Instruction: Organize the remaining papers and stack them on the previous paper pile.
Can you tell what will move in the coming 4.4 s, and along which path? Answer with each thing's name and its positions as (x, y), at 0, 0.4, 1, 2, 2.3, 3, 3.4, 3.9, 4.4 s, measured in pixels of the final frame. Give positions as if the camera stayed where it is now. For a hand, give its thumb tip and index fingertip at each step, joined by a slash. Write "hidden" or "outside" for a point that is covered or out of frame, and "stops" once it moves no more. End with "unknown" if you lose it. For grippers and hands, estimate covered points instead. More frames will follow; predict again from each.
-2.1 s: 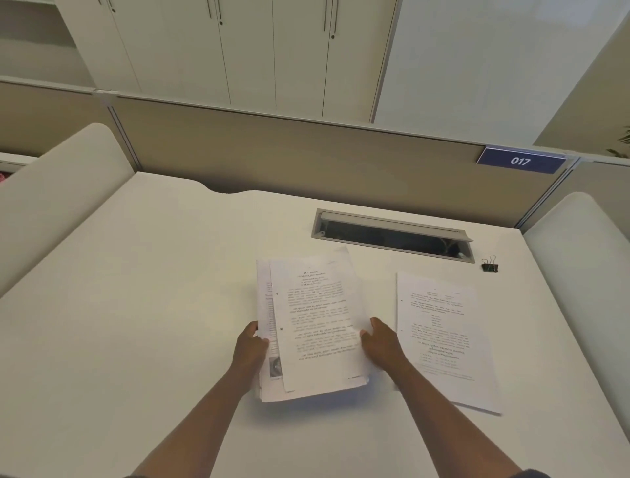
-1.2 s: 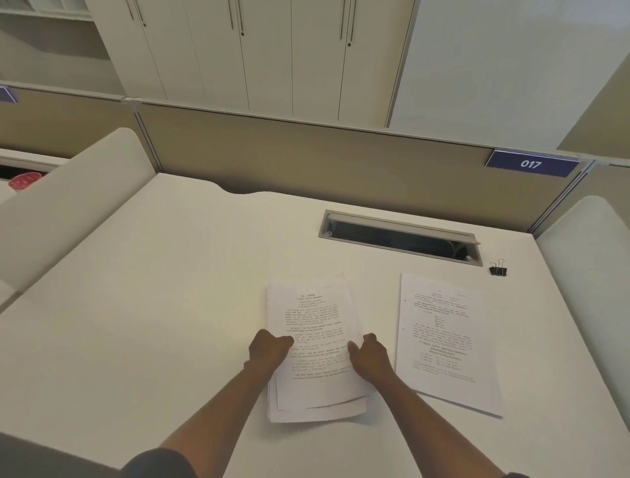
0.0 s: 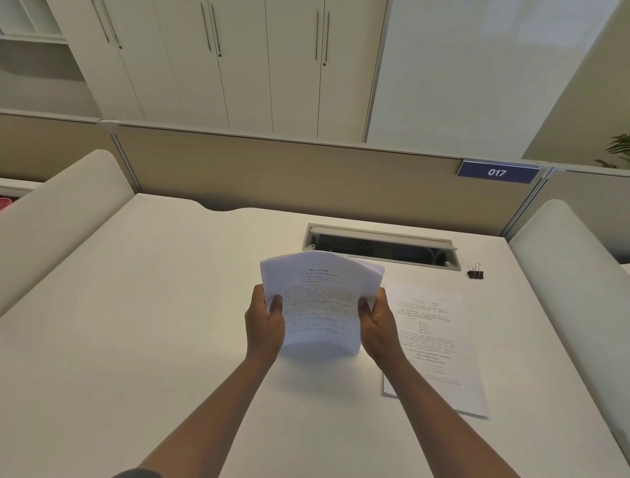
loose stack of printed papers: (321, 306) (333, 292) (428, 333) (421, 349) (404, 335) (369, 309) (361, 301) (355, 312) (372, 347)
left hand: (278, 296)/(277, 290) (290, 304)/(297, 300) (391, 324)/(386, 314) (391, 331)/(391, 328) (370, 326)/(378, 317) (336, 308)/(333, 294) (326, 313)/(332, 302) (332, 337)/(328, 321) (317, 333)/(319, 334)
right hand: (354, 297)/(356, 286) (370, 300)/(370, 296) (471, 331)/(465, 324) (459, 350)/(460, 357) (445, 336)/(443, 339) (407, 321)/(407, 310) (400, 330)/(422, 323) (389, 333)/(398, 319) (416, 349)/(413, 336)

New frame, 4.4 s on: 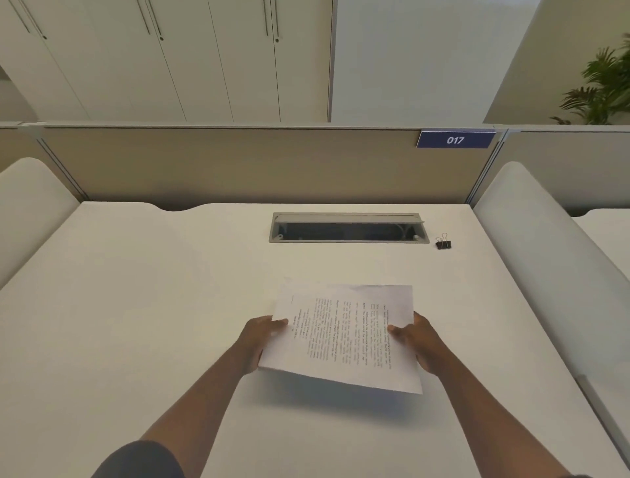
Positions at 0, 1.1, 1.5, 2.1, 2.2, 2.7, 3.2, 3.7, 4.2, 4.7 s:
loose stack of printed papers: (345, 333) (340, 308) (339, 310) (341, 307) (342, 304) (346, 315) (354, 308) (352, 291) stops
left hand: (288, 327)/(291, 327) (271, 299)/(279, 277) (280, 302)/(269, 282) (289, 315)/(288, 306) (286, 314)/(287, 310) (292, 274)/(296, 286) (314, 274)/(274, 249) (306, 286)/(311, 283) (310, 291)/(313, 279) (310, 295)/(319, 292)
right hand: (388, 329)/(385, 315) (405, 298)/(401, 282) (392, 305)/(410, 279) (390, 316)/(391, 303) (391, 314)/(392, 303) (368, 287)/(373, 262) (385, 282)/(383, 279) (388, 295)/(387, 282) (389, 296)/(390, 278) (389, 303)/(390, 291)

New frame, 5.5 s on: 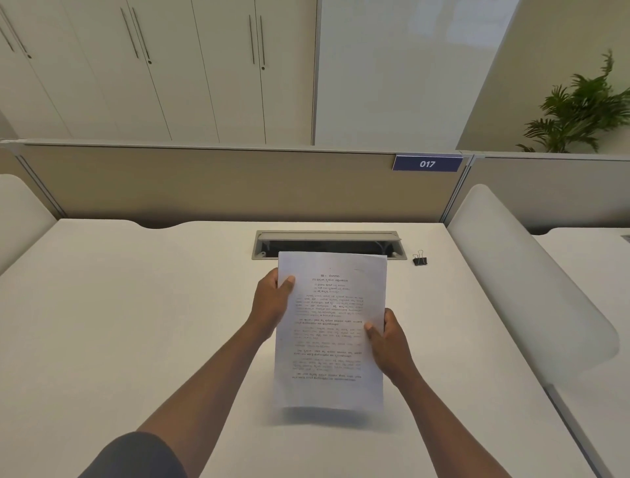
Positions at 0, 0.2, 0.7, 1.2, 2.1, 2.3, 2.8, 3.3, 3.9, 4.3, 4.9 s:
loose stack of printed papers: (330, 330) (334, 314) (336, 310) (318, 302) (335, 347) (331, 333) (331, 329) (330, 327) (323, 319) (338, 332) (338, 316)
left hand: (295, 274)/(297, 276) (303, 293)/(301, 292) (301, 301)/(299, 289) (288, 314)/(289, 310) (281, 339)/(283, 336) (277, 329)/(278, 320) (275, 330)/(275, 324) (277, 327)/(275, 322) (266, 298)/(273, 301) (299, 282)/(305, 283) (300, 295)/(302, 290)
right hand: (367, 321)/(368, 315) (369, 313)/(372, 311) (369, 319)/(371, 302) (358, 330)/(390, 325) (378, 340)/(380, 327) (377, 332)/(378, 325) (379, 332)/(379, 321) (377, 332)/(377, 318) (354, 311)/(364, 281) (347, 290)/(346, 284) (371, 301)/(371, 295)

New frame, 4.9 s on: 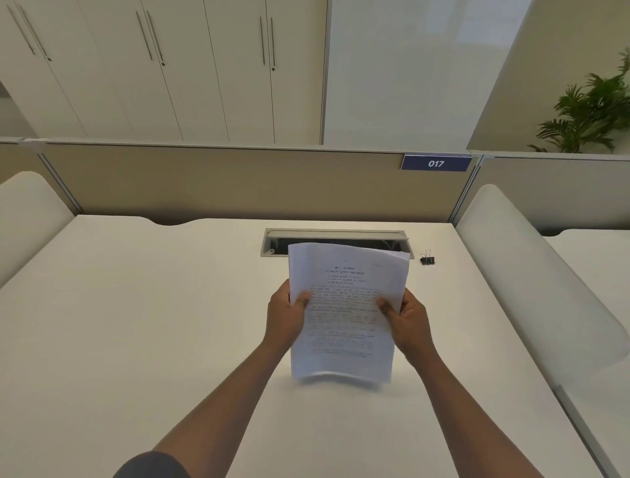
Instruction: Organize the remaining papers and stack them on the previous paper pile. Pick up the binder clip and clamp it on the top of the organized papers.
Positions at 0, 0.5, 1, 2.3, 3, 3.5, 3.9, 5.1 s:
loose stack of printed papers: (345, 311) (345, 307) (344, 317) (348, 350) (345, 350) (343, 353) (342, 356) (339, 371)
black binder clip: (427, 260) (427, 260) (427, 260) (427, 260) (422, 260) (417, 263) (402, 261) (351, 301)
left hand: (308, 290)/(310, 285) (308, 293)/(308, 284) (308, 289)/(313, 286) (321, 299)/(324, 299) (318, 305)/(322, 305) (314, 305)/(318, 306) (315, 306)/(319, 306) (317, 314)/(321, 316)
right hand: (377, 297)/(378, 291) (378, 305)/(383, 289) (382, 303)/(382, 296) (379, 320)/(381, 323) (425, 254)/(425, 246) (422, 258)/(421, 262) (407, 247)/(411, 260) (361, 294)/(350, 297)

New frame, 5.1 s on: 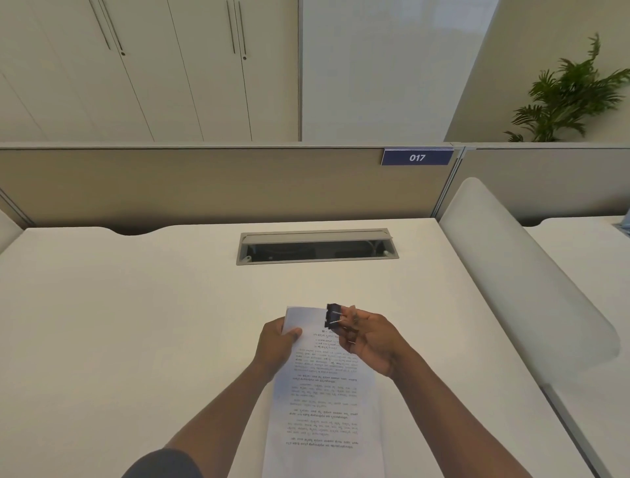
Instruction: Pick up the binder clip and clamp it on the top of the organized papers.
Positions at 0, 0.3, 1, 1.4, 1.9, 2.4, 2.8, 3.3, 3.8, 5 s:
black binder clip: (333, 316) (351, 307) (329, 300) (306, 299) (303, 306) (307, 305) (306, 306) (305, 306) (306, 308) (299, 305)
right hand: (343, 309)/(331, 313) (353, 303)/(342, 308) (339, 289)/(332, 289) (319, 286)/(308, 290) (315, 296)/(306, 295) (305, 295)/(306, 294) (304, 293)/(306, 295) (303, 293)/(306, 293) (303, 296)/(307, 294) (307, 285)/(317, 278)

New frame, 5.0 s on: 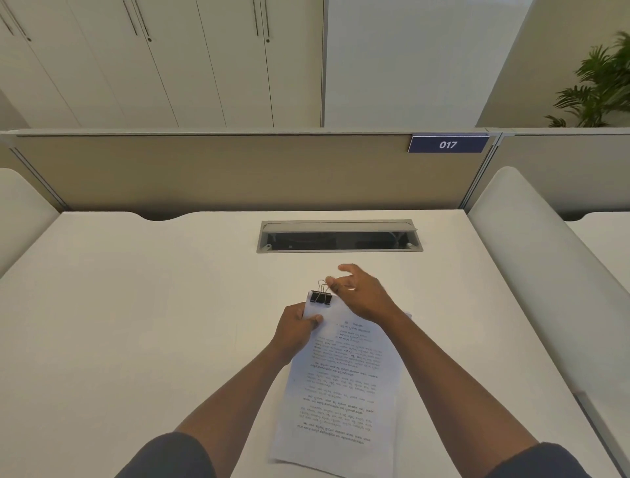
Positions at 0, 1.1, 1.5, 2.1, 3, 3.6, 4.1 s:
loose stack of printed papers: (341, 382) (336, 322) (332, 328) (328, 324) (243, 295) (207, 250) (213, 254)
black binder clip: (320, 298) (282, 279) (284, 277) (286, 245) (207, 244) (182, 208) (189, 211)
left hand: (319, 317)/(326, 318) (283, 312)/(295, 302) (280, 344)/(294, 329) (284, 334)/(292, 323) (197, 326)/(210, 319) (164, 263)/(171, 262) (177, 264)/(171, 261)
right hand: (328, 278)/(338, 270) (380, 309)/(375, 297) (376, 348)/(370, 328) (380, 331)/(372, 322) (284, 286)/(283, 295) (240, 248)/(242, 248) (244, 251)/(249, 256)

